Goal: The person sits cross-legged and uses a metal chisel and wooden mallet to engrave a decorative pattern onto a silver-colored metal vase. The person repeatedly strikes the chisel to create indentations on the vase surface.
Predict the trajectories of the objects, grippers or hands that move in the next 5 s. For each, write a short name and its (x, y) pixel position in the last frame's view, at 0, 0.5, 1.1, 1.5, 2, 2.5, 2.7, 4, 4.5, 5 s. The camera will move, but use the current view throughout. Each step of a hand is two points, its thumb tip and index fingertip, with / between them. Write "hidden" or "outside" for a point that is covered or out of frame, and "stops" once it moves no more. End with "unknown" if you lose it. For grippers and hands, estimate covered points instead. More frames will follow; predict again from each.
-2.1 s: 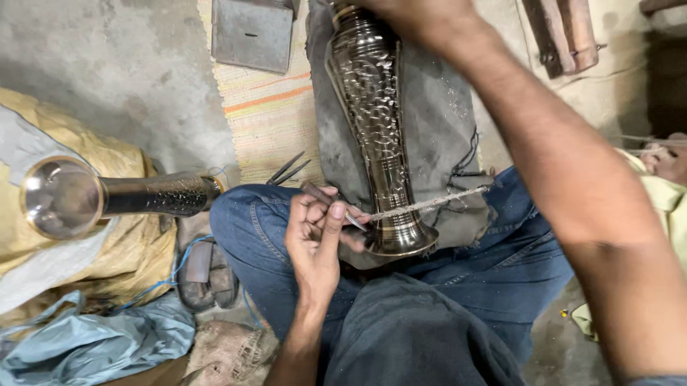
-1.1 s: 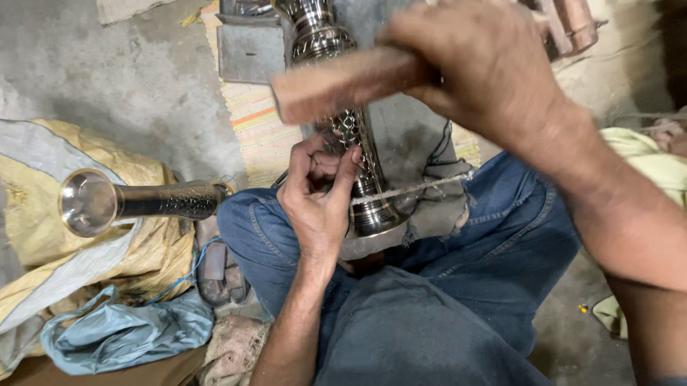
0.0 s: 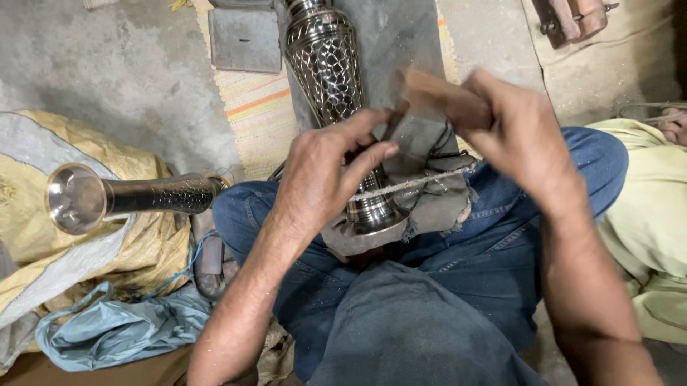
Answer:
metal chisel: (391, 127) (395, 128) (401, 145) (380, 126) (347, 127) (361, 143) (368, 143) (348, 166) (352, 152) (351, 148)
wooden block mallet: (456, 104) (488, 128) (483, 129) (456, 88) (435, 72) (429, 74) (430, 71) (340, 102) (355, 76) (368, 79)
left hand: (393, 148)/(389, 115) (395, 161)/(403, 124) (392, 166)/(404, 129) (381, 154)/(373, 117) (361, 150)/(359, 120) (382, 158)/(386, 131) (393, 156)/(391, 130) (354, 162)/(335, 156) (361, 156)/(345, 142) (367, 158)/(346, 153)
right hand: (460, 119)/(471, 106) (475, 145)/(491, 123) (483, 134)/(501, 116) (465, 100)/(483, 85) (452, 99)/(447, 60) (452, 68)/(446, 24) (453, 64)/(439, 16) (364, 45)/(355, 16) (415, 37)/(428, 13) (405, 51)/(416, 32)

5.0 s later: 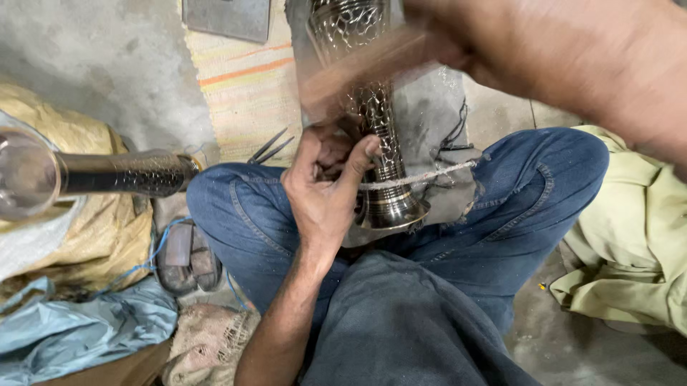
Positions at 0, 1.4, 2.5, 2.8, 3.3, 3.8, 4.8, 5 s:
metal chisel: (353, 133) (349, 117) (389, 102) (391, 102) (391, 121) (388, 121) (325, 187) (315, 165)
wooden block mallet: (386, 59) (377, 43) (506, 61) (482, 71) (463, 90) (476, 84) (427, 254) (422, 228)
left hand: (370, 145)/(347, 138) (369, 134)/(344, 115) (390, 133)/(385, 95) (392, 131)/(389, 89) (390, 143)/(391, 100) (378, 145)/(383, 110) (326, 185)/(316, 167) (320, 164)/(311, 151)
right hand: (430, 33)/(447, 13) (438, 41)/(454, 27) (477, 95)/(504, 83) (479, 91)/(496, 57) (485, 91)/(500, 83) (473, 95)/(498, 79) (440, 245)/(426, 219) (441, 228)/(427, 193)

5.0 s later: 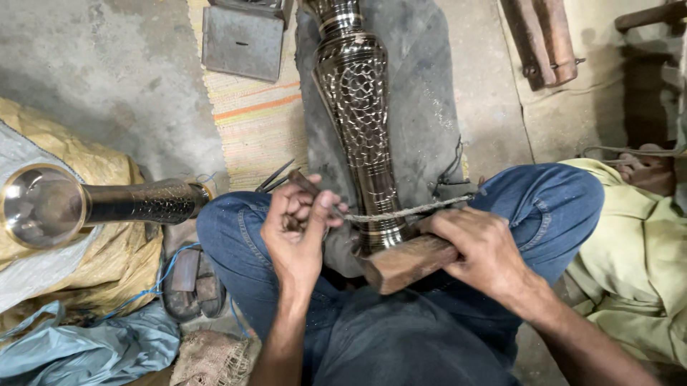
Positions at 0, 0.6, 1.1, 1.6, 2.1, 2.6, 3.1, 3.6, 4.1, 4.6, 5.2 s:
metal chisel: (320, 195) (376, 154) (385, 145) (419, 180) (412, 187) (412, 166) (414, 171) (378, 146) (337, 185) (382, 149) (411, 174)
wooden block mallet: (424, 257) (438, 234) (475, 89) (502, 150) (468, 178) (511, 149) (480, 162) (476, 82) (353, 121) (396, 107) (481, 162)
left hand: (325, 194)/(317, 181) (381, 172)/(367, 136) (389, 171)/(381, 135) (409, 201)/(425, 170) (407, 205)/(428, 180) (405, 189)/(419, 153) (404, 190)/(419, 157) (376, 171)/(369, 134) (348, 180)/(330, 174) (381, 171)/(379, 149) (395, 192)/(416, 160)
right hand: (442, 257)/(428, 223) (440, 244)/(444, 216) (454, 127)/(470, 97) (463, 149)/(477, 147) (464, 149)/(483, 149) (473, 145)/(493, 148) (473, 148)/(491, 146) (457, 125)/(485, 109) (388, 87)/(365, 65) (424, 116)/(420, 74) (480, 144)/(498, 141)

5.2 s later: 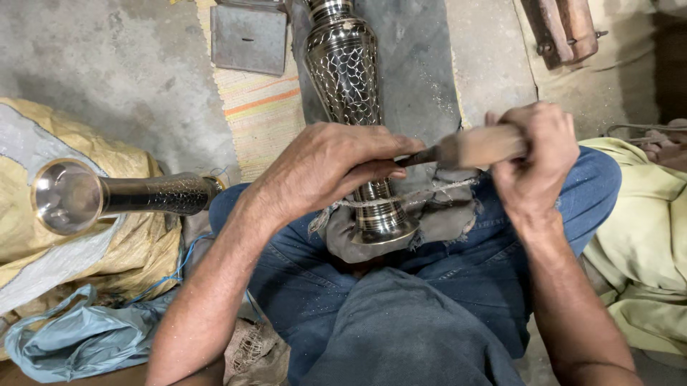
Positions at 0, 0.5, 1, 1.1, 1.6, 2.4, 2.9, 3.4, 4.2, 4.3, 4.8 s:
metal chisel: (410, 160) (375, 127) (337, 162) (334, 165) (345, 167) (359, 171) (339, 168) (331, 140) (392, 135) (395, 139) (388, 127)
wooden block mallet: (488, 146) (436, 53) (332, 90) (309, 100) (326, 180) (332, 147) (339, 127) (436, 118) (543, 109) (535, 93) (467, 77)
left hand: (394, 178)/(415, 146) (373, 153)/(369, 119) (349, 160)/(337, 149) (349, 164)/(334, 164) (357, 188)/(340, 177) (349, 174)/(333, 169) (351, 171)/(326, 163) (351, 150)/(335, 136) (388, 163)/(400, 123) (388, 163)/(400, 124) (378, 149)/(383, 109)
right hand: (487, 127)/(505, 123) (456, 82)/(460, 45) (353, 33)/(363, 8) (360, 54)/(370, 28) (387, 118)/(373, 79) (397, 81)/(385, 61) (402, 75)/(377, 56) unknown

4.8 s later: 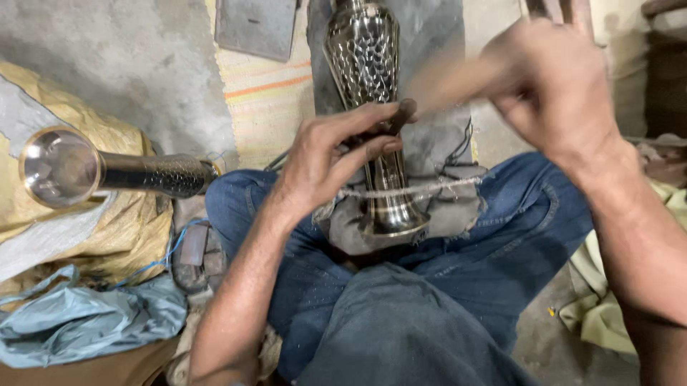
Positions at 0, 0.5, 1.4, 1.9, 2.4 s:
metal chisel: (398, 120) (350, 125) (340, 151) (339, 147) (360, 131)
wooden block mallet: (478, 77) (389, 58) (327, 93) (323, 64) (402, 64)
left hand: (386, 142)/(394, 102) (361, 137)/(346, 110) (355, 149)/(328, 139) (355, 147)/(335, 145) (376, 141)/(362, 145)
right hand: (500, 70)/(506, 58) (427, 49)/(455, 23) (337, 62)/(291, 25) (411, 42)/(395, 18) (469, 47)/(462, 11)

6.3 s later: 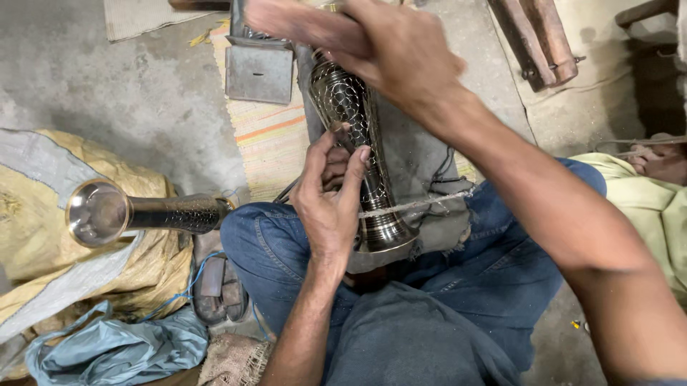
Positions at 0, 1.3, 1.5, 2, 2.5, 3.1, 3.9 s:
metal chisel: (346, 140) (376, 134) (372, 136) (388, 136) (410, 157) (426, 183) (350, 138)
wooden block mallet: (327, 29) (426, 95) (460, 90) (469, 85) (468, 159) (480, 180) (358, 86)
left hand: (360, 157)/(339, 132) (384, 156)/(370, 128) (383, 157)/(370, 123) (393, 161)/(389, 127) (404, 177)/(412, 142) (403, 194)/(428, 172) (364, 152)/(349, 128)
right hand: (339, 66)/(358, 27) (438, 111)/(445, 90) (443, 117)/(465, 103) (453, 129)/(475, 124) (467, 155)/(479, 144) (477, 156)/(491, 156) (402, 70)/(398, 46)

